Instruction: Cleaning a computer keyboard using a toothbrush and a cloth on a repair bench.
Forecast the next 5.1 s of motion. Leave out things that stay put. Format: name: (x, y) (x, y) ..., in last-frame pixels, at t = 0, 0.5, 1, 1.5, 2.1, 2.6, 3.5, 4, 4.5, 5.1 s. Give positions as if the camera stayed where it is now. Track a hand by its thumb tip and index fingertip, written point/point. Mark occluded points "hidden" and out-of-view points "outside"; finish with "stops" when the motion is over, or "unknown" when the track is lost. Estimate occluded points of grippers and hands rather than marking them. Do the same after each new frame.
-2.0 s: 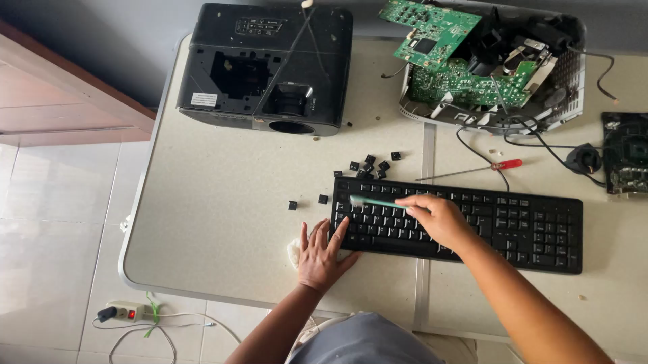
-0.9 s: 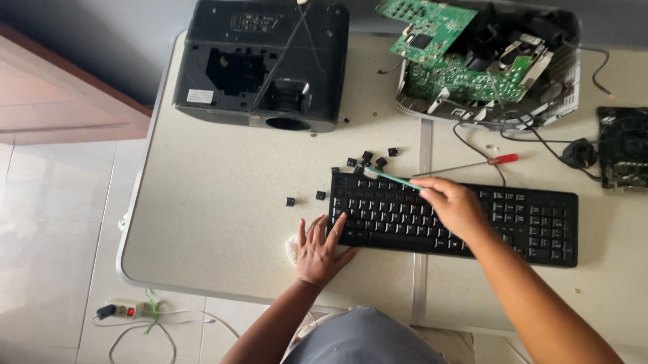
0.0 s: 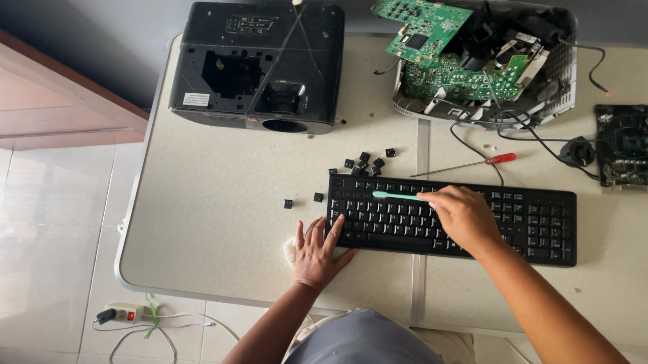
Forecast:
mint green toothbrush: (416, 198) (424, 197) (424, 194) (421, 191) (417, 199) (414, 205) (463, 217) (413, 229) (404, 230) (414, 220)
right hand: (433, 202)/(420, 195) (440, 204)/(429, 197) (444, 201)/(430, 195) (443, 199)/(427, 194) (429, 204)/(420, 198) (428, 214)/(416, 206) (468, 246)/(466, 226) (424, 257)/(417, 239) (416, 252)/(407, 231) (429, 244)/(417, 221)

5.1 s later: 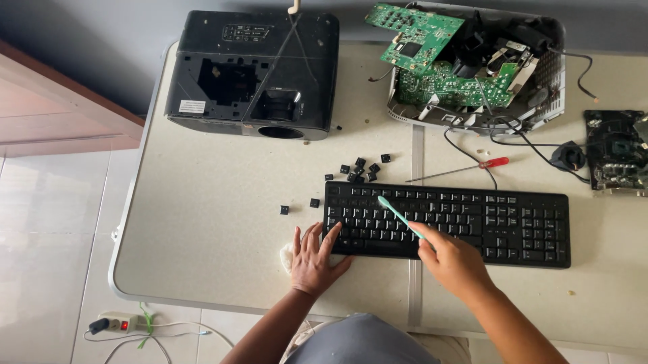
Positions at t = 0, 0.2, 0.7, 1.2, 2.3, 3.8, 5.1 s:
mint green toothbrush: (410, 225) (404, 225) (402, 228) (396, 227) (376, 211) stops
right hand: (426, 249)/(413, 226) (420, 249)/(408, 226) (417, 247)/(404, 229) (410, 249)/(399, 227) (395, 230)/(377, 213) (387, 219)/(375, 208) (395, 221)/(382, 206)

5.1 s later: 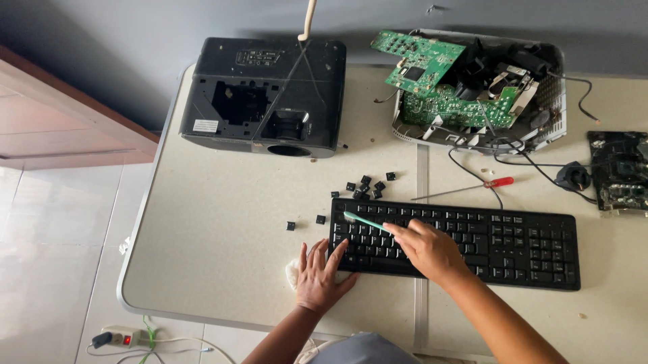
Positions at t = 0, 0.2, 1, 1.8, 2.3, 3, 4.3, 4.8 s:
mint green toothbrush: (384, 229) (385, 232) (392, 213) (427, 230) (422, 227) (430, 224) (411, 225) (417, 223)
right hand: (400, 239)/(387, 224) (400, 246)/(387, 231) (410, 224)/(398, 211) (447, 243)/(435, 228) (442, 238)/(425, 224) (452, 240)/(439, 223) (434, 229)/(412, 222) (443, 228)/(420, 220)

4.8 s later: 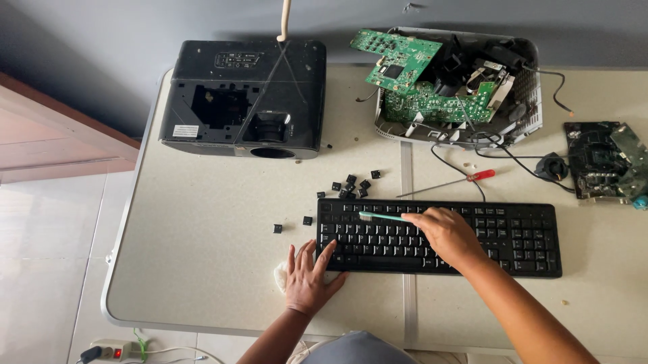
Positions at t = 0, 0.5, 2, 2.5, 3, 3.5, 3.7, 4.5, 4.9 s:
mint green toothbrush: (402, 219) (415, 221) (433, 205) (423, 225) (418, 225) (407, 223) (409, 218) (462, 207) (455, 221)
right hand: (427, 223)/(405, 216) (435, 230)/(419, 218) (459, 216)/(440, 204) (440, 230)/(426, 222) (436, 233)/(422, 222) (428, 230)/(410, 221) (431, 222)/(415, 215) (475, 221)/(468, 207) (472, 226)/(461, 218)

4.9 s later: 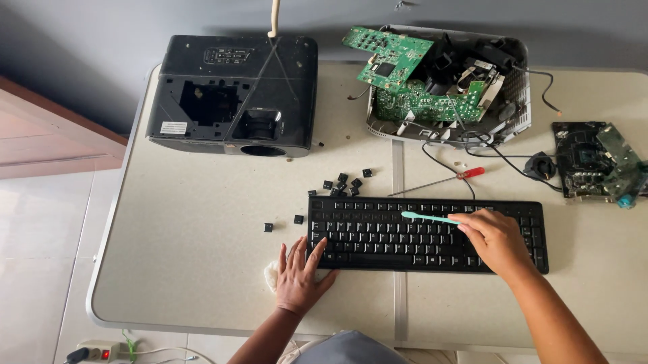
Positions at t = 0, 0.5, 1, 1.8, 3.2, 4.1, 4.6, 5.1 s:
mint green toothbrush: (446, 219) (436, 222) (441, 218) (435, 221) (434, 219) (413, 218) (430, 210) (444, 215)
right hand: (462, 224)/(451, 216) (453, 230)/(442, 221) (455, 222)/(446, 214) (451, 223)/(440, 218) (453, 223)/(440, 215) (428, 222)/(416, 215) (449, 216)/(439, 207) (465, 223)/(450, 212)

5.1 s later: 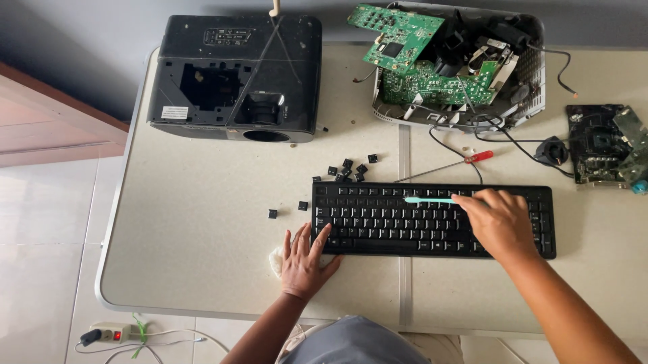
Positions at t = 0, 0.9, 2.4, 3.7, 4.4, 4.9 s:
mint green toothbrush: (450, 200) (458, 198) (420, 208) (379, 269) (385, 271) (385, 271)
crumpled white cloth: (278, 262) (278, 262) (278, 262) (278, 262) (361, 269) (398, 193)
left hand: (341, 256)/(328, 226) (342, 255)/(327, 226) (339, 256)/(327, 225) (255, 243)/(252, 224) (365, 286)/(350, 248) (337, 259)/(308, 219)
right hand: (471, 208)/(455, 197) (479, 202)/(464, 192) (439, 217)/(428, 205) (395, 282)/(382, 269) (344, 282)/(355, 229) (414, 203)/(392, 176)

